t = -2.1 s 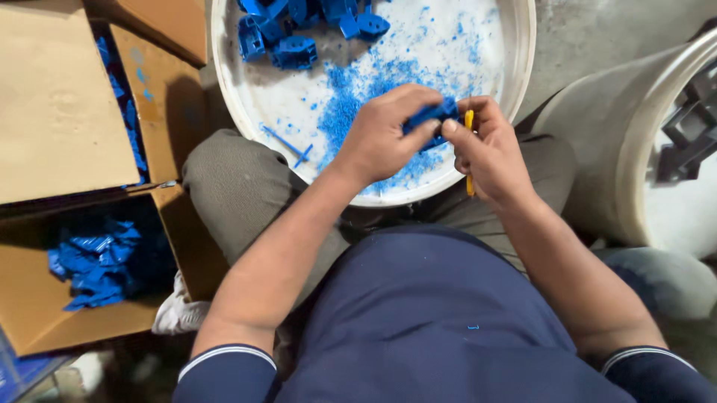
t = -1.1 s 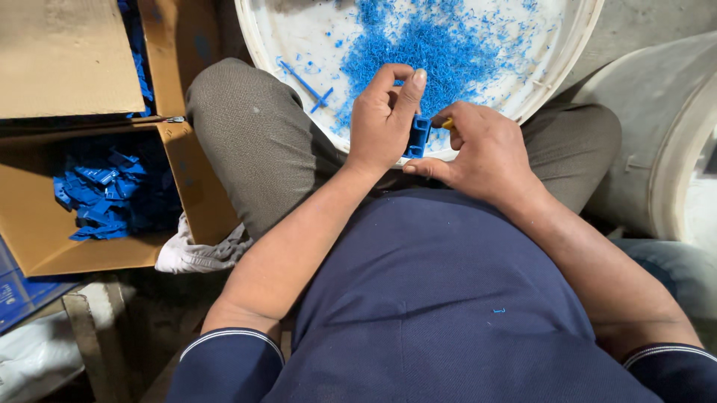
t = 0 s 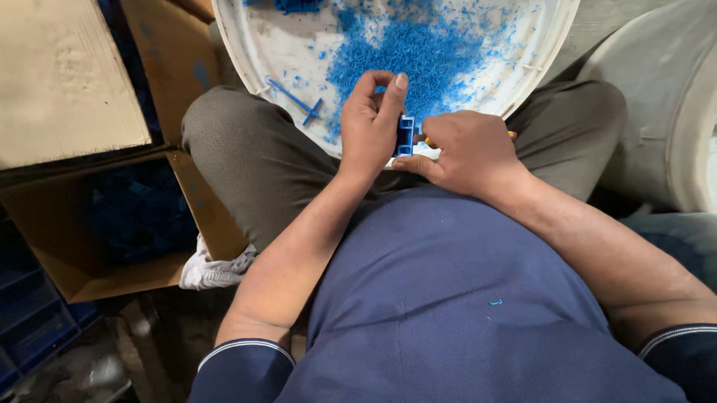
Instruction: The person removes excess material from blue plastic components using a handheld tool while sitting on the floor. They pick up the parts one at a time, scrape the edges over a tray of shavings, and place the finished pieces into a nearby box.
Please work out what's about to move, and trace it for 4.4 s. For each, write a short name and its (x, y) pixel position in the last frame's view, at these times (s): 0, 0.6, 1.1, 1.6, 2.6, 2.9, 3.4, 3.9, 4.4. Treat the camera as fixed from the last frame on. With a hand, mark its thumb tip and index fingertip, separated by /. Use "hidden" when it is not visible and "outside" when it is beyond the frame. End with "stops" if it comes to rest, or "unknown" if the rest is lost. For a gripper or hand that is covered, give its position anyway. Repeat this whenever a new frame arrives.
blue plastic housing part: (406, 135) (385, 130) (393, 130) (417, 115) (416, 120) (417, 121) (420, 121) (413, 113) (421, 108)
yellow utility knife: (430, 140) (509, 139) (483, 121) (459, 105) (442, 115) (443, 116) (440, 124) (444, 114) (437, 126)
left hand: (404, 79)/(400, 86) (377, 82)/(380, 97) (393, 90)/(381, 93) (406, 77)/(412, 93) (412, 81)/(412, 102) (414, 81)/(411, 105) (418, 84)/(414, 108) (396, 74)/(398, 105) (409, 75)/(399, 105)
right hand: (397, 167)/(433, 146) (403, 166)/(418, 116) (410, 153)/(414, 124) (418, 141)/(445, 104) (407, 143)/(446, 120) (407, 145)/(447, 121) (409, 142)/(445, 128) (412, 137)/(445, 121) (411, 134)/(443, 126)

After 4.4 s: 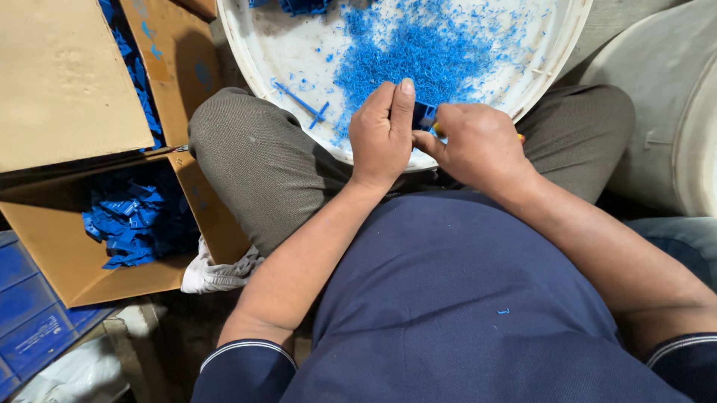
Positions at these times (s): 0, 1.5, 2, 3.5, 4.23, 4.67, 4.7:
blue plastic housing part: (422, 115) (417, 101) (413, 123) (417, 134) (378, 147) (395, 133) (397, 133)
yellow utility knife: (439, 131) (444, 130) (450, 120) (439, 126) (489, 157) (501, 147) (498, 146)
left hand: (408, 84)/(399, 113) (408, 109)/(406, 102) (408, 90)/(410, 103) (426, 95)/(414, 116) (375, 106)/(370, 123) (383, 92)/(373, 108) (386, 92)/(378, 106)
right hand: (414, 141)/(446, 130) (412, 136)/(451, 138) (413, 159)/(443, 122) (407, 170)/(443, 126) (382, 183)/(408, 143) (389, 175)/(407, 135) (391, 173)/(411, 131)

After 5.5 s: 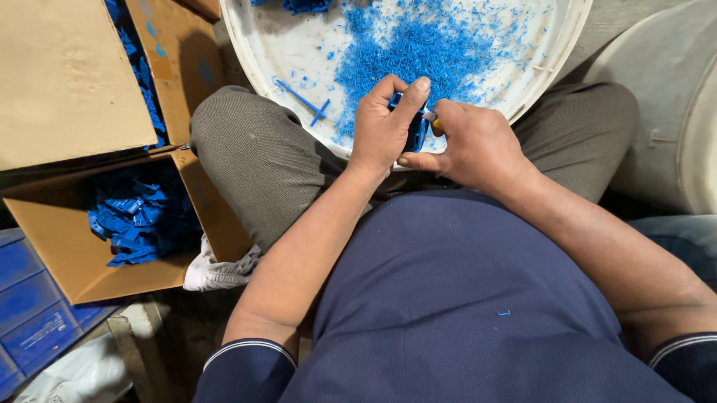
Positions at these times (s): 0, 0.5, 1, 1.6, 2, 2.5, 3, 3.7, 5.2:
blue plastic housing part: (416, 128) (417, 126) (417, 128) (416, 125) (415, 119) (412, 102) (416, 101) (416, 112) (409, 113)
yellow utility knife: (435, 121) (439, 121) (439, 125) (438, 125) (439, 135) (451, 115) (445, 119) (450, 81) (436, 115)
left hand: (424, 85)/(415, 109) (424, 82)/(416, 106) (425, 83)/(416, 107) (423, 79)/(414, 105) (417, 76)/(413, 101) (384, 69)/(392, 82) (391, 74)/(397, 82) (403, 71)/(407, 90) (397, 67)/(397, 94)
right hand: (406, 166)/(445, 130) (410, 160)/(443, 123) (408, 162)/(441, 126) (406, 160)/(441, 125) (407, 157)/(445, 137) (418, 138)/(450, 126) (417, 126)/(449, 126) (457, 79)/(460, 83) (409, 140)/(437, 117)

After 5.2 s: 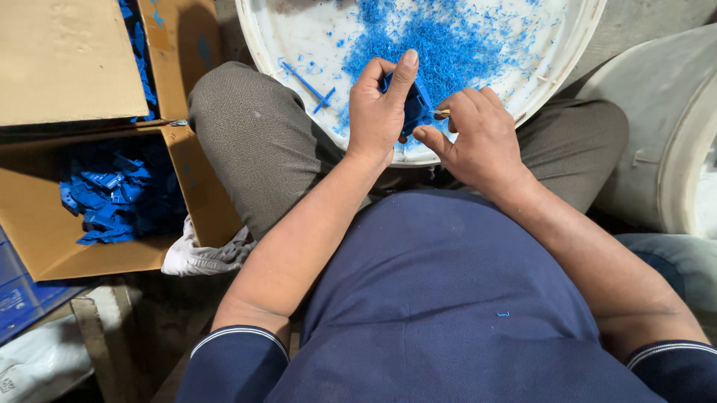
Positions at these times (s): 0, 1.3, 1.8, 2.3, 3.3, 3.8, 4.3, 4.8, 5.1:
blue plastic housing part: (416, 107) (425, 102) (424, 107) (423, 113) (429, 114) (434, 101) (429, 116) (427, 122) (427, 123)
yellow utility knife: (443, 113) (444, 111) (449, 113) (444, 128) (447, 125) (472, 112) (461, 105) (451, 116) (450, 118)
left hand: (410, 59)/(405, 87) (433, 63)/(410, 91) (433, 66)/(413, 89) (441, 73)/(414, 92) (438, 72)/(425, 89) (433, 67)/(422, 80) (436, 70)/(436, 73) (441, 76)/(434, 77) (442, 77)/(434, 77)
right hand: (413, 135)/(443, 115) (424, 128)/(443, 112) (416, 143)/(447, 114) (418, 146)/(454, 130) (414, 147)/(452, 129) (439, 126)/(459, 113) (425, 146)/(449, 107) (416, 156)/(451, 117) (415, 158)/(452, 121)

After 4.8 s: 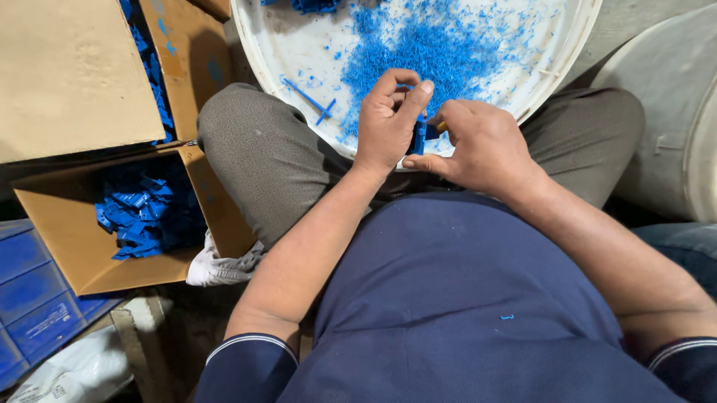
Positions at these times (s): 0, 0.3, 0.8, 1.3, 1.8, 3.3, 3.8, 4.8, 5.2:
blue plastic housing part: (419, 132) (420, 133) (419, 135) (418, 127) (419, 134) (420, 128) (418, 118) (430, 123) (430, 123)
yellow utility knife: (441, 125) (441, 127) (437, 133) (438, 144) (438, 130) (437, 138) (440, 136) (452, 117) (448, 121)
left hand: (428, 87)/(423, 87) (429, 88)/(422, 87) (429, 88)/(420, 91) (423, 81)/(414, 88) (429, 86)/(421, 90) (425, 81)/(417, 90) (411, 74)/(408, 87) (422, 81)/(422, 112) (425, 81)/(419, 114)
right hand: (410, 168)/(441, 126) (409, 169)/(444, 129) (408, 163)/(444, 138) (413, 159)/(444, 149) (408, 165)/(441, 132) (406, 157)/(444, 141) (413, 146)/(446, 139) (418, 158)/(453, 117) (417, 156)/(450, 120)

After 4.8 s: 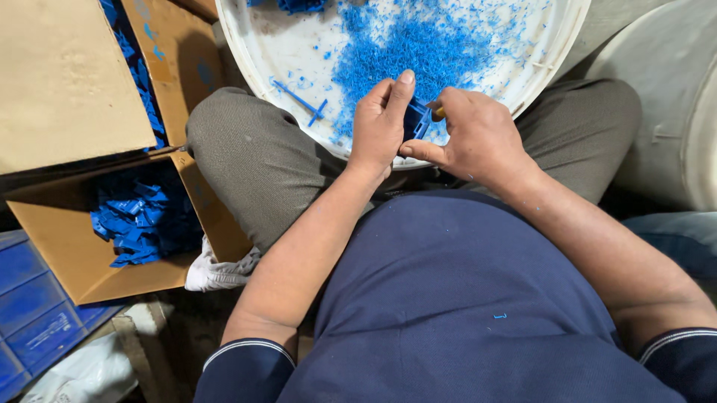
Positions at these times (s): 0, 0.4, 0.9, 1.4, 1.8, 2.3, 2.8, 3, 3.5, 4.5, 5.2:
blue plastic housing part: (417, 119) (417, 120) (417, 120) (420, 115) (417, 89) (418, 92) (415, 103) (406, 120) (403, 119) (405, 122) (421, 108)
yellow utility knife: (438, 112) (435, 116) (436, 118) (439, 127) (449, 111) (443, 116) (446, 123) (437, 125) (415, 130) (501, 110) (476, 69)
left hand: (407, 77)/(409, 108) (409, 77)/(406, 111) (413, 78)/(407, 111) (416, 79)/(407, 105) (415, 96)/(407, 98) (417, 104)/(407, 102) (415, 82)/(408, 93) (391, 71)/(396, 100) (395, 71)/(391, 103) (398, 73)/(390, 104) (409, 43)/(414, 72)
right hand: (406, 155)/(439, 112) (405, 153)/(437, 115) (405, 152)/(438, 118) (413, 137)/(446, 138) (418, 133)/(445, 116) (411, 126)/(449, 129) (423, 130)/(447, 129) (434, 118)/(426, 121) (419, 131)/(416, 124) (414, 133)/(413, 114) (482, 80)/(473, 63)

